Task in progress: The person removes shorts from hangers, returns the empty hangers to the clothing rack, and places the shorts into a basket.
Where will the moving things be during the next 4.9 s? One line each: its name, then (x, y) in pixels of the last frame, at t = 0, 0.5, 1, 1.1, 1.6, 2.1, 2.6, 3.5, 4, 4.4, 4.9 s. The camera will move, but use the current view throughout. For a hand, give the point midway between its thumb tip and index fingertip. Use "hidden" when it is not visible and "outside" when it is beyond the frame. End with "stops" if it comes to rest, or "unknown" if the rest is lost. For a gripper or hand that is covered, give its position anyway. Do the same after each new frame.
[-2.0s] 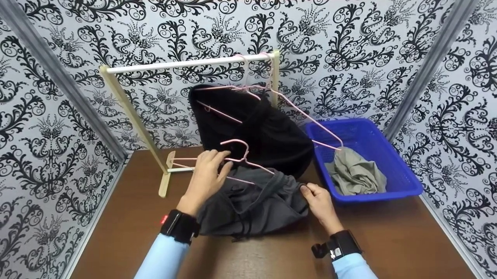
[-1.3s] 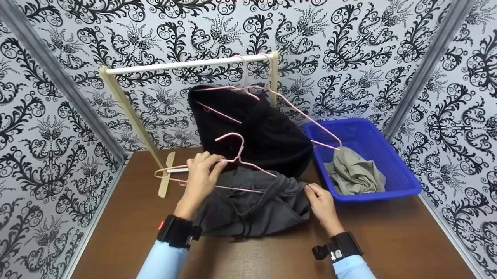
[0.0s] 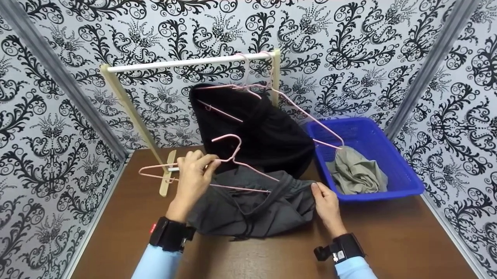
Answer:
pink wire hanger: (228, 172) (215, 168) (210, 166) (210, 166) (211, 166) (217, 168) (229, 171) (241, 176) (248, 172) (253, 169) (264, 157)
left hand: (221, 163) (210, 160) (204, 158) (204, 158) (205, 159) (211, 160) (222, 163) (236, 166) (237, 163) (235, 163) (232, 163)
right hand: (314, 190) (315, 191) (314, 192) (314, 192) (315, 193) (312, 190) (301, 188) (297, 196) (305, 197) (310, 195) (319, 191)

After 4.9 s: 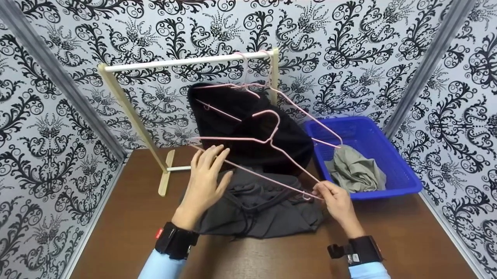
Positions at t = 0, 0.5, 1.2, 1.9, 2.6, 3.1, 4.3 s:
pink wire hanger: (262, 157) (259, 143) (248, 121) (239, 108) (234, 109) (234, 110) (230, 110)
left hand: (231, 162) (224, 162) (221, 163) (222, 165) (222, 166) (224, 167) (229, 177)
right hand: (318, 190) (318, 179) (308, 156) (295, 138) (286, 137) (290, 142) (294, 174)

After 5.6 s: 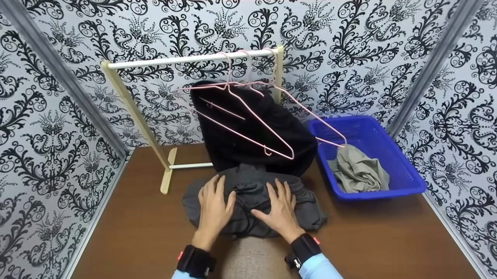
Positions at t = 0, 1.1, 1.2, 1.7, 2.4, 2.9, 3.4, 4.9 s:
dark gray shorts: (256, 203) (255, 202) (256, 202) (259, 203) (262, 204) (267, 206) (272, 207) (275, 204)
left hand: (230, 186) (224, 187) (224, 186) (226, 186) (224, 186) (225, 186) (232, 187) (269, 197)
right hand: (261, 199) (257, 203) (259, 203) (270, 198) (286, 191) (294, 188) (296, 185) (292, 186)

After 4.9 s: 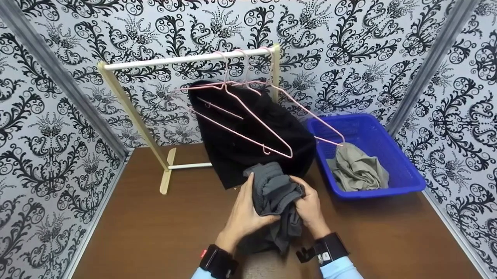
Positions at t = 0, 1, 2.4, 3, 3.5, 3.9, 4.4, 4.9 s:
dark gray shorts: (273, 204) (288, 197) (349, 187) (374, 173) (372, 165) (370, 159) (368, 152) (350, 158)
left hand: (268, 196) (269, 194) (282, 188) (284, 187) (283, 187) (281, 187) (278, 187) (274, 188)
right hand: (290, 185) (313, 179) (388, 172) (421, 161) unknown

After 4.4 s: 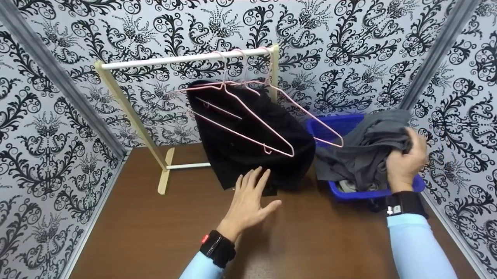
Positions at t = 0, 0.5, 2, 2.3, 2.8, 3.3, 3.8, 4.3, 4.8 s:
dark gray shorts: (367, 153) (349, 159) (358, 163) stops
left hand: (277, 188) (273, 189) (263, 190) (258, 190) (244, 181) (235, 173) (228, 162) stops
right hand: (403, 134) (370, 150) (342, 169) (343, 164) (330, 152) (320, 140) (310, 132) (302, 133) (297, 135)

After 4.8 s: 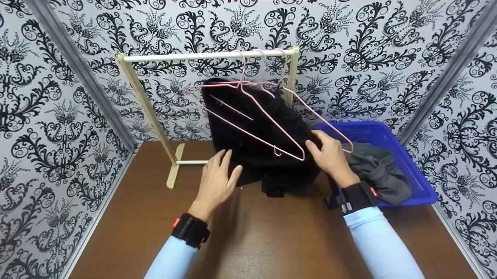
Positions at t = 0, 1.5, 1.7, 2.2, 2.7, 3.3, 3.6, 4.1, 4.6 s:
black shorts: (262, 137) (267, 136) (270, 136) (276, 138) (280, 143) (282, 150) (284, 156) (286, 163) (285, 170)
pink wire hanger: (259, 105) (265, 102) (269, 102) (278, 105) (285, 112) (290, 121) (291, 128) (290, 139) (287, 149)
right hand: (311, 138) (319, 133) (322, 134) (330, 140) (337, 149) (339, 159) (339, 166) (339, 176) (337, 183)

